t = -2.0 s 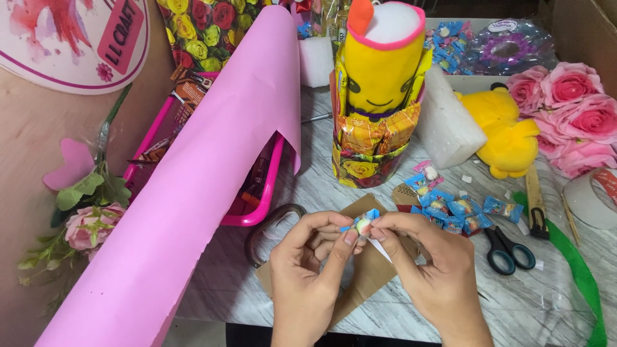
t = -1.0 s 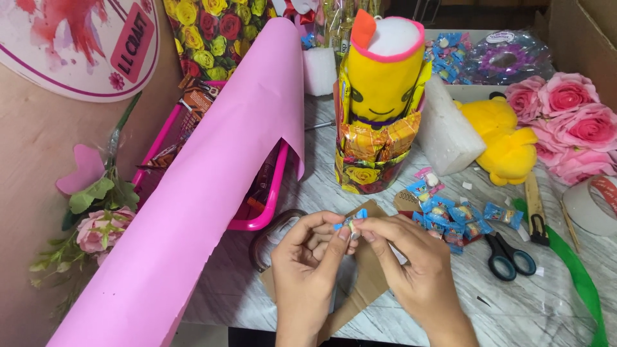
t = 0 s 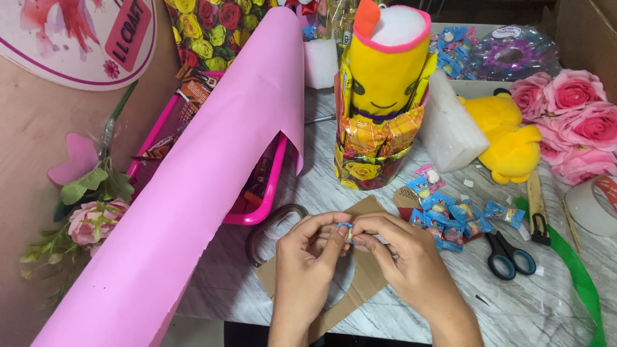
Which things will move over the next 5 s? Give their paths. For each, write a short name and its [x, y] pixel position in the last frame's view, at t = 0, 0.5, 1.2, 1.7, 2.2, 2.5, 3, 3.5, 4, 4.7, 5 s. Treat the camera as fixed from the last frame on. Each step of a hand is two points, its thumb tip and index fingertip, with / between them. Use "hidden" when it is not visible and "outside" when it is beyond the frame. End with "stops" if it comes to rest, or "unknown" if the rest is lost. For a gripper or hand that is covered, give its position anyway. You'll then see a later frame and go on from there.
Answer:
blue-wrapped candy: [345, 228] [348, 230] [348, 230] [352, 220] [354, 215] [358, 214] [361, 216] [360, 213] [361, 215] [355, 218] [358, 222]
left hand: [342, 231]/[352, 220] [345, 229]/[352, 220] [342, 231]/[349, 219] [345, 228]/[337, 207] [348, 230]/[345, 231] [348, 233]/[353, 236] [350, 232]/[358, 238] [352, 232]/[356, 234] [354, 235]/[358, 234] [350, 226]/[346, 212] [351, 226]/[350, 225]
right hand: [364, 236]/[354, 233] [367, 238]/[361, 242] [365, 237]/[356, 237] [361, 229]/[366, 208] [361, 231]/[364, 213] [363, 228]/[367, 213] [367, 228]/[368, 215] [368, 226]/[367, 213] [370, 226]/[369, 219] [361, 228]/[369, 214] [369, 229]/[361, 222]

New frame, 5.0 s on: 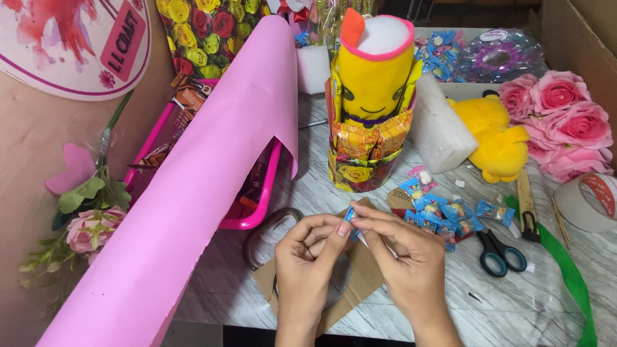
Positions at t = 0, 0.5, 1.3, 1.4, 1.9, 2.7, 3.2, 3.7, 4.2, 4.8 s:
blue-wrapped candy: [352, 222] [353, 212] [363, 215] [365, 216] [370, 217] [361, 224] [353, 218] [357, 221] stops
left hand: [345, 225]/[345, 224] [346, 222]/[350, 223] [359, 226]/[360, 228] [361, 228]/[362, 228] [356, 227]/[359, 228] [349, 232]/[352, 225] [351, 231]/[351, 227] [356, 233]/[357, 230] [351, 232]/[353, 229] [361, 232]/[347, 200]
right hand: [363, 228]/[355, 222] [365, 218]/[364, 205] [370, 222]/[372, 212] [371, 222]/[373, 213] [380, 219]/[380, 202] [372, 223]/[379, 220] [361, 228]/[361, 223] [366, 227]/[366, 225] [374, 225]/[369, 221] [372, 227]/[372, 212]

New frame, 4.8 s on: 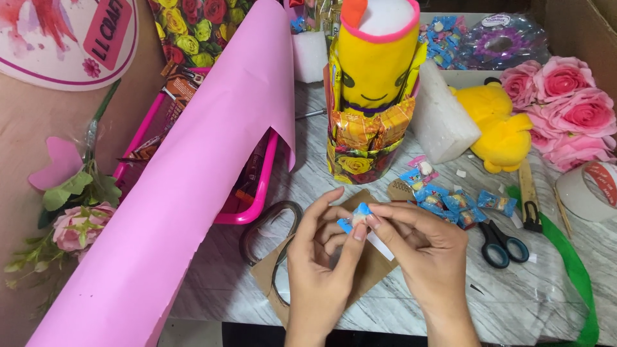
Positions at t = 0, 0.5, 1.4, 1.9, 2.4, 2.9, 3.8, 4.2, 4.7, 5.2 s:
blue-wrapped candy: [357, 218] [382, 211] [423, 231] [425, 226] [429, 234] [424, 240] [405, 232] [399, 233] [387, 225] [383, 227]
left hand: [362, 227]/[347, 194] [389, 233]/[381, 209] [434, 238]/[427, 232] [437, 234]/[431, 223] [447, 248]/[438, 234] [445, 259]/[435, 238] [423, 249]/[416, 229] [416, 250]/[410, 235] [401, 245]/[397, 231] [395, 243]/[375, 233]
right hand: [372, 221]/[373, 206] [389, 210]/[395, 200] [429, 222]/[428, 213] [435, 221]/[434, 211] [433, 220]/[433, 208] [425, 221]/[424, 213] [408, 215]/[407, 208] [403, 215]/[400, 210] [395, 227]/[388, 222] [392, 225]/[387, 222]

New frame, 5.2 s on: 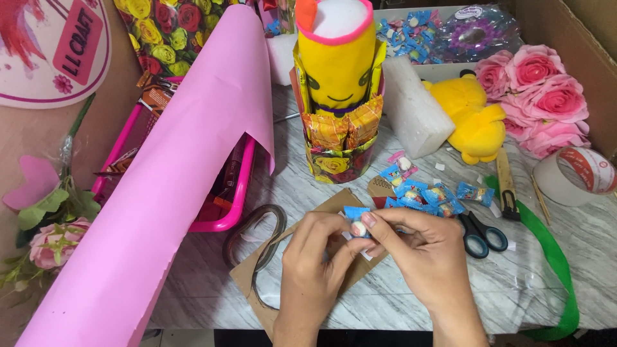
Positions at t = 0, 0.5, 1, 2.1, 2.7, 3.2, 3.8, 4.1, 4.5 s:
blue-wrapped candy: [358, 225] [354, 207] [342, 207] [339, 217] [342, 220] [343, 219] [348, 210] [345, 215] [347, 218]
left hand: [368, 239]/[349, 230] [344, 218]/[345, 215] [330, 215]/[331, 214] [326, 217]/[335, 230] [331, 220]/[339, 231] [330, 221]/[339, 230] [336, 217]/[339, 222] [335, 221]/[340, 225] [328, 221]/[332, 228]
right hand: [367, 221]/[363, 219] [363, 216]/[365, 215] [345, 219]/[347, 219] [346, 223]/[350, 221] [350, 224]/[353, 224] [353, 221]/[355, 223] [355, 215]/[360, 218] [353, 219]/[358, 219] [361, 216]/[359, 213]

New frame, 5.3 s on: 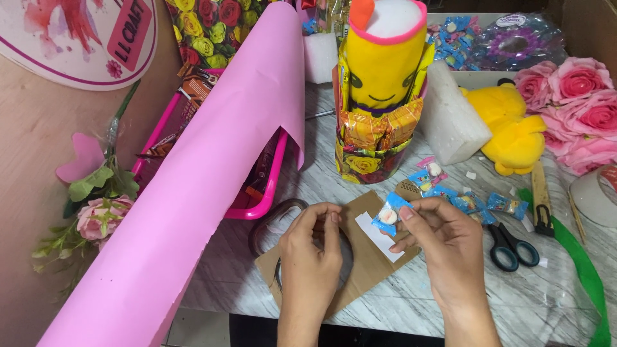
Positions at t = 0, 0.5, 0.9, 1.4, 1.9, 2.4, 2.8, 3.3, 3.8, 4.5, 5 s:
blue-wrapped candy: [389, 215] [387, 220] [388, 214] [393, 213] [394, 220] [390, 221] [380, 220] [376, 217] [371, 216] [378, 226] [373, 227]
left hand: [329, 216]/[341, 214] [317, 214]/[327, 218] [300, 209]/[301, 229] [318, 228]/[310, 201] [386, 228]/[382, 219] [376, 226]/[376, 221] [362, 223]/[364, 220] [371, 220]/[370, 215] [361, 220]/[362, 215] [370, 228]/[367, 232] [360, 222]/[369, 228]
right hand: [403, 212]/[401, 211] [403, 213]/[396, 216] [404, 207]/[398, 210] [408, 207]/[403, 209] [406, 221]/[409, 217] [398, 224]/[399, 221] [393, 221]/[398, 215] [389, 223]/[394, 219] [376, 226]/[384, 222] [382, 221]/[383, 218] [380, 222]/[385, 215]

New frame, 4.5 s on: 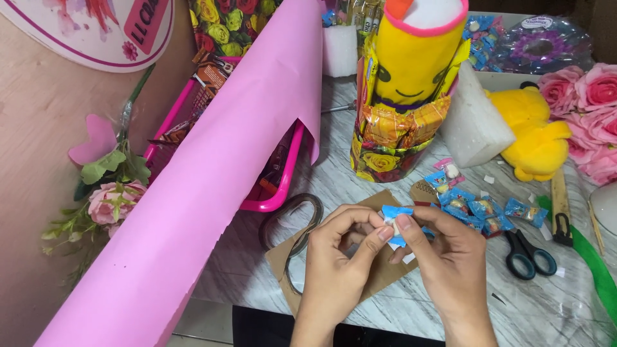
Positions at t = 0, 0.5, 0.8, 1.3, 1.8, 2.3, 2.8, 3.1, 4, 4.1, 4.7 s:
blue-wrapped candy: [396, 226] [391, 226] [394, 226] [378, 211] [377, 215] [376, 214] [380, 216] [376, 213] [389, 214] [387, 218] [390, 221]
left hand: [390, 227]/[387, 231] [379, 221]/[387, 227] [384, 224]/[389, 231] [372, 216]/[378, 222] [373, 219]/[378, 225] [370, 219]/[376, 223] [373, 219]/[379, 227] [370, 218]/[374, 224] [375, 221]/[384, 219] [376, 219]/[384, 221] [382, 226]/[384, 227]
right hand: [400, 221]/[400, 218] [397, 222]/[403, 215] [405, 221]/[407, 208] [383, 225]/[385, 219] [381, 229]/[382, 223] [381, 228]/[380, 219] [384, 229]/[385, 232] [380, 227]/[379, 220] [394, 231]/[398, 209] [393, 234]/[396, 211] [408, 226]/[404, 195]

